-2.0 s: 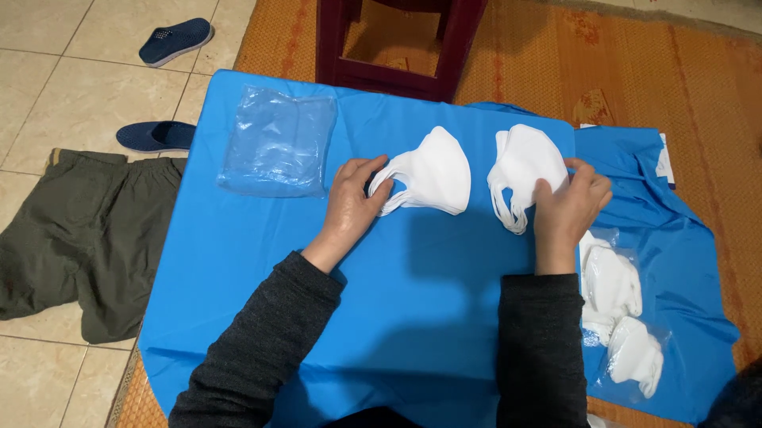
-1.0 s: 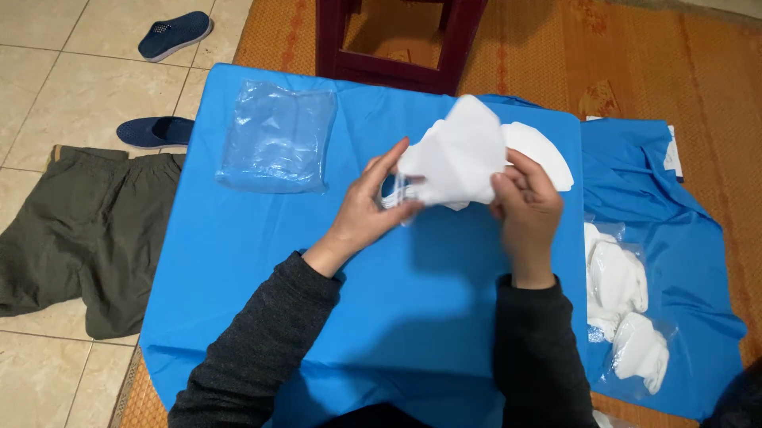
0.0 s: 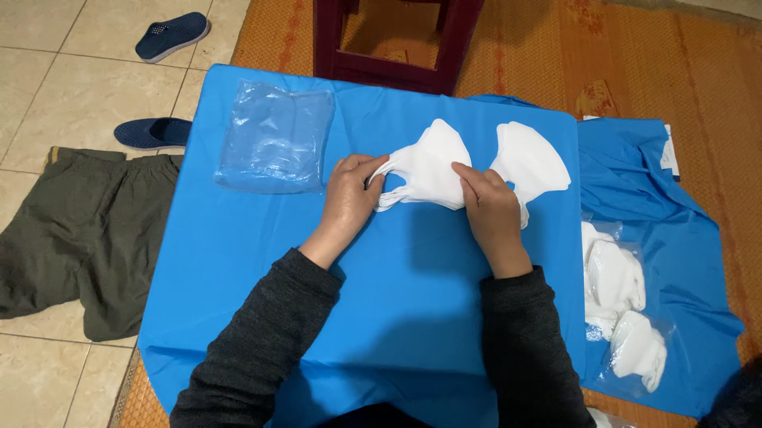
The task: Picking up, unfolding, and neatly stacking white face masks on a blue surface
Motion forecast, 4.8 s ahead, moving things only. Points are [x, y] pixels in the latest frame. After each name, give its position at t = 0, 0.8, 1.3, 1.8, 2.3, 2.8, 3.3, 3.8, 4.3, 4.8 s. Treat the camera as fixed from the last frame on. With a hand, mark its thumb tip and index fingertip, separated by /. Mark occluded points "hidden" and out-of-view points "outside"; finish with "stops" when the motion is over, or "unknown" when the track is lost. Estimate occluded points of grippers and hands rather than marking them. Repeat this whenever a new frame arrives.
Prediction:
white face mask: [530, 162] [528, 160] [527, 158] [530, 144] [453, 156] [437, 158] [430, 164] stops
left hand: [378, 176]/[386, 155] [389, 171]/[382, 148] [389, 170]/[383, 148] [391, 171]/[382, 145] [415, 195]/[394, 138] [383, 170]/[384, 143] [384, 179]/[385, 154] [385, 178]/[384, 154] [389, 172]/[382, 149] [390, 172]/[383, 148]
right hand: [466, 180]/[455, 163] [540, 177]/[573, 149] [535, 178]/[563, 150] [569, 156]/[570, 154] [489, 175]/[491, 159] [475, 174]/[481, 150] [464, 178]/[457, 158] [479, 173]/[480, 156] [533, 178]/[567, 149] [531, 177]/[566, 147]

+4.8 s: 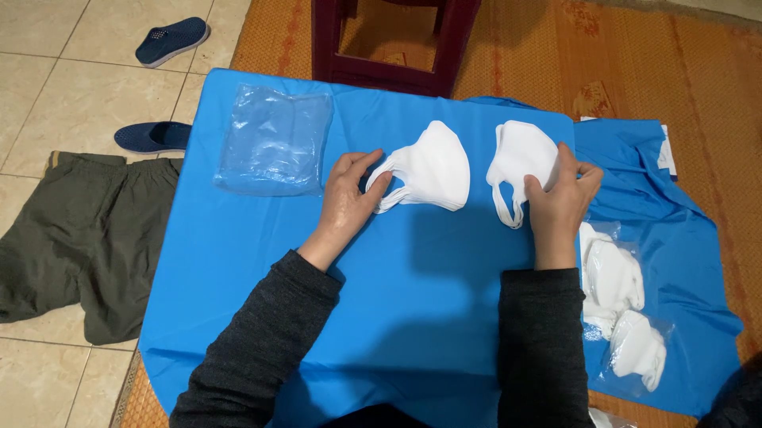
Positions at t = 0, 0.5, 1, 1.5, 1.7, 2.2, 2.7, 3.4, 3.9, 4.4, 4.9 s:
white face mask: [524, 159] [522, 159] [521, 163] [457, 162] [444, 158] [433, 163] stops
left hand: [388, 173]/[381, 150] [389, 174]/[381, 151] [390, 176]/[380, 149] [419, 213]/[397, 140] [395, 178]/[387, 139] [380, 174]/[380, 148] [377, 177]/[384, 157] [387, 175]/[381, 150] [386, 175]/[381, 152] [386, 175]/[381, 152] [396, 177]/[383, 141]
right hand: [529, 178]/[563, 147] [528, 178]/[562, 143] [556, 162]/[556, 159] [496, 172]/[499, 161] [480, 175]/[489, 150] [467, 174]/[470, 151] [462, 176]/[455, 162] [538, 180]/[572, 152] [534, 186]/[559, 158] [555, 169]/[558, 168] [553, 165]/[560, 161]

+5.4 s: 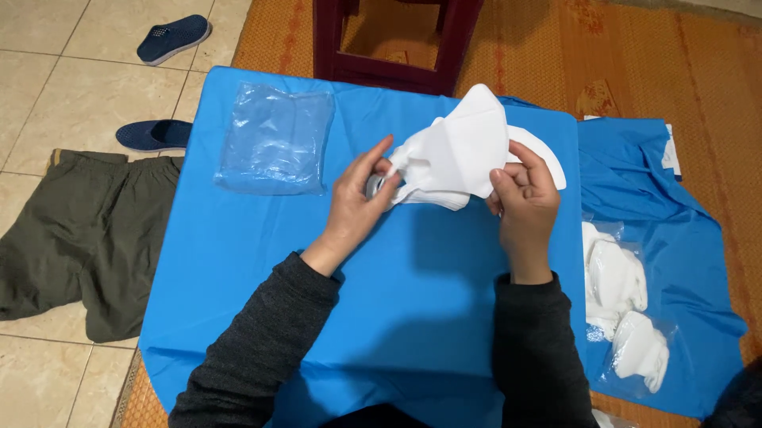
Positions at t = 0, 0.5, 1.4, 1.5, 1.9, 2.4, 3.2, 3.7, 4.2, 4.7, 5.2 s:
white face mask: [462, 145] [435, 163] [434, 163] [434, 163] [434, 163] [434, 163] [434, 163] [434, 163] hidden hidden hidden
white face mask: [538, 155] [538, 155] [538, 155] [525, 161] [524, 160] [523, 161] [525, 160] [510, 161] [451, 152] [434, 162] [431, 164]
left hand: [397, 178]/[389, 136] [380, 173]/[383, 149] [391, 177]/[383, 150] [391, 175]/[383, 149] [389, 173]/[384, 149] [390, 174]/[385, 150] [391, 175]/[385, 150] [402, 186]/[389, 135] [387, 173]/[383, 139] [382, 172]/[385, 149] [379, 176]/[385, 155]
right hand: [496, 171]/[510, 145] [470, 178]/[471, 154] [539, 171]/[551, 150] [545, 177]/[571, 149] [538, 181]/[570, 150] [537, 181]/[557, 153] [544, 180]/[560, 167] [549, 172]/[564, 167] [482, 172]/[498, 150] [471, 176]/[471, 156] [464, 178]/[456, 162]

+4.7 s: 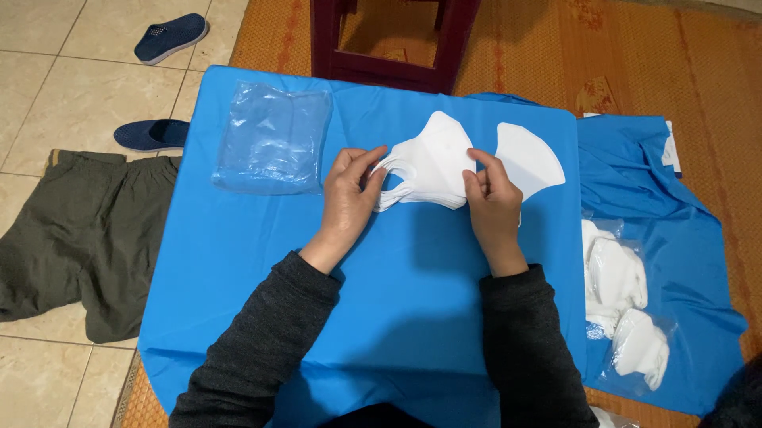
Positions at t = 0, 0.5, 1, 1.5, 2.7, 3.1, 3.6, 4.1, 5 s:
white face mask: [527, 159] [527, 159] [523, 159] [522, 160] [445, 155] [440, 163] [457, 169] hidden hidden
stack of white face masks: [430, 170] [430, 170] [430, 170] [430, 170] [430, 170] [430, 170] [442, 169] [443, 171] [437, 185]
left hand: [381, 170]/[384, 147] [379, 173]/[384, 153] [389, 172]/[383, 145] [392, 177]/[389, 148] [380, 167]/[378, 139] [384, 173]/[384, 147] [417, 163]/[385, 129] [440, 159]/[405, 139] [427, 201]/[418, 161]
right hand: [471, 174]/[471, 153] [464, 175]/[456, 160] [538, 175]/[562, 145] [546, 176]/[550, 167] [472, 171]/[483, 143] [467, 173]/[472, 149] [461, 175]/[480, 148] [461, 176]/[477, 149] [440, 205]/[454, 145]

